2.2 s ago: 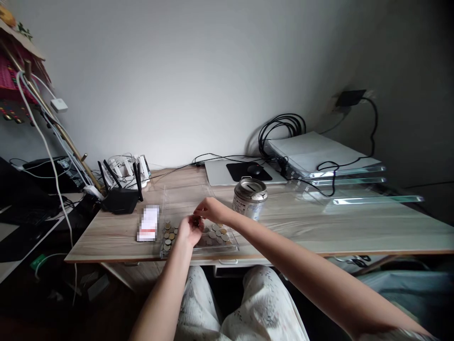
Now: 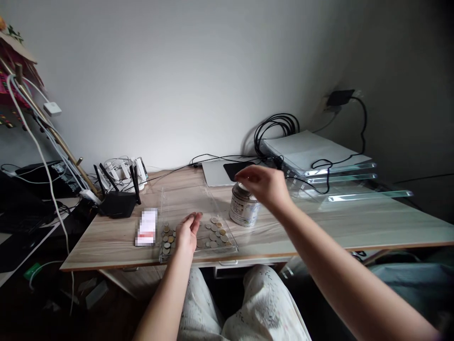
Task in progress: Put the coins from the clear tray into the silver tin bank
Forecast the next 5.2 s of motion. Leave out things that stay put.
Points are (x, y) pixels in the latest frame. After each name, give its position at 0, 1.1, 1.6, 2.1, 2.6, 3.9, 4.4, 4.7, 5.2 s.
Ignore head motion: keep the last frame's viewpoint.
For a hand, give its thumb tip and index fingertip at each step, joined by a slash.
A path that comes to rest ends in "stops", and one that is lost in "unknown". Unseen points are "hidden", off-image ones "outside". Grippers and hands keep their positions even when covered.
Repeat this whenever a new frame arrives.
silver coin: hidden (204, 213) (242, 181) hidden hidden hidden hidden hidden hidden
left hand: (193, 218)/(192, 215) (197, 217)/(201, 218) (194, 217)/(200, 216) (194, 215)/(201, 216) (198, 218)/(204, 216) (200, 216)/(203, 216) (187, 238)/(182, 233) (182, 244)/(182, 235) (178, 254)/(183, 251)
right hand: (235, 185)/(233, 181) (207, 209)/(204, 209) (244, 185)/(244, 183) (207, 220)/(205, 220) (248, 185)/(251, 184) (238, 183)/(242, 185) unknown

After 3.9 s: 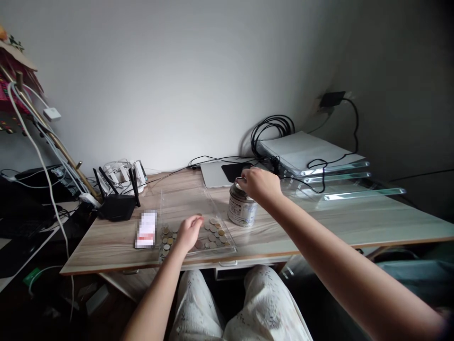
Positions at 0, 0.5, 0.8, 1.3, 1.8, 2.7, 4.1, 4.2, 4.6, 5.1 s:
handful of coins: hidden hidden hidden hidden hidden (183, 235) (195, 234) stops
silver coin: hidden hidden hidden hidden hidden hidden (197, 220) (197, 220) (233, 184) hidden
left hand: (198, 217)/(202, 216) (186, 239)/(181, 234) (181, 245)/(181, 235) (178, 255)/(182, 252) (177, 253)/(182, 253) (188, 228)/(186, 226) (200, 220)/(199, 225) stops

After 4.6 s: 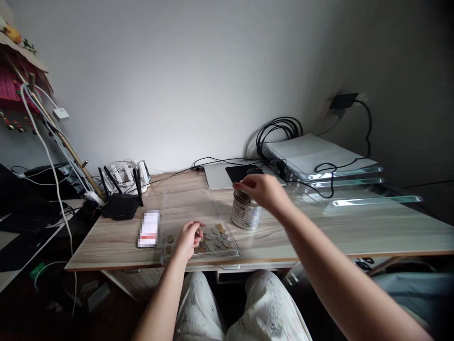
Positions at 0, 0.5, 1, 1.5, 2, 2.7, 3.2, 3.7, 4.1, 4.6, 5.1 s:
left hand: (201, 223)/(204, 227) (200, 225)/(202, 227) (193, 225)/(197, 221) (190, 221)/(195, 219) (191, 220)/(198, 220) (188, 216)/(198, 222) (196, 222)/(203, 221) (196, 239)/(195, 234) (195, 253)/(197, 250) (194, 254)/(195, 254) (184, 224)/(183, 220)
right hand: (233, 189)/(239, 193) (249, 187)/(254, 187) (247, 187)/(250, 187) (202, 221)/(201, 220) (239, 186)/(238, 184) (197, 233)/(197, 234) (251, 187)/(250, 188) (203, 238)/(199, 232) (203, 251)/(198, 239) (215, 253)/(206, 253) (200, 227)/(199, 227)

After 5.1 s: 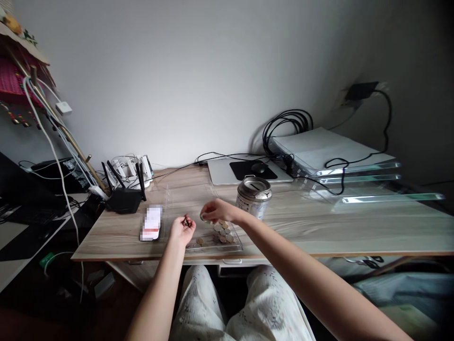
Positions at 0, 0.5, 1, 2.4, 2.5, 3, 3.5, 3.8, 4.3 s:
handful of coins: (187, 223) (193, 224) (198, 225) (193, 225) (190, 225) (191, 223) (194, 223) (198, 222) hidden
silver coin: (203, 215) (201, 201) (247, 179) hidden hidden hidden hidden hidden hidden
left hand: (187, 218)/(186, 214) (193, 219)/(195, 215) (199, 218)/(201, 216) (192, 218)/(193, 214) (191, 219)/(191, 213) (192, 218)/(191, 214) (197, 214)/(197, 215) (202, 216)/(201, 220) (202, 216)/(202, 219)
right hand: (203, 221)/(201, 221) (204, 200)/(201, 200) (250, 181)/(249, 180) (213, 212)/(212, 213) (207, 224)/(207, 223) (208, 238)/(205, 237) (217, 220)/(213, 220) (254, 182)/(254, 182) (204, 218)/(200, 218)

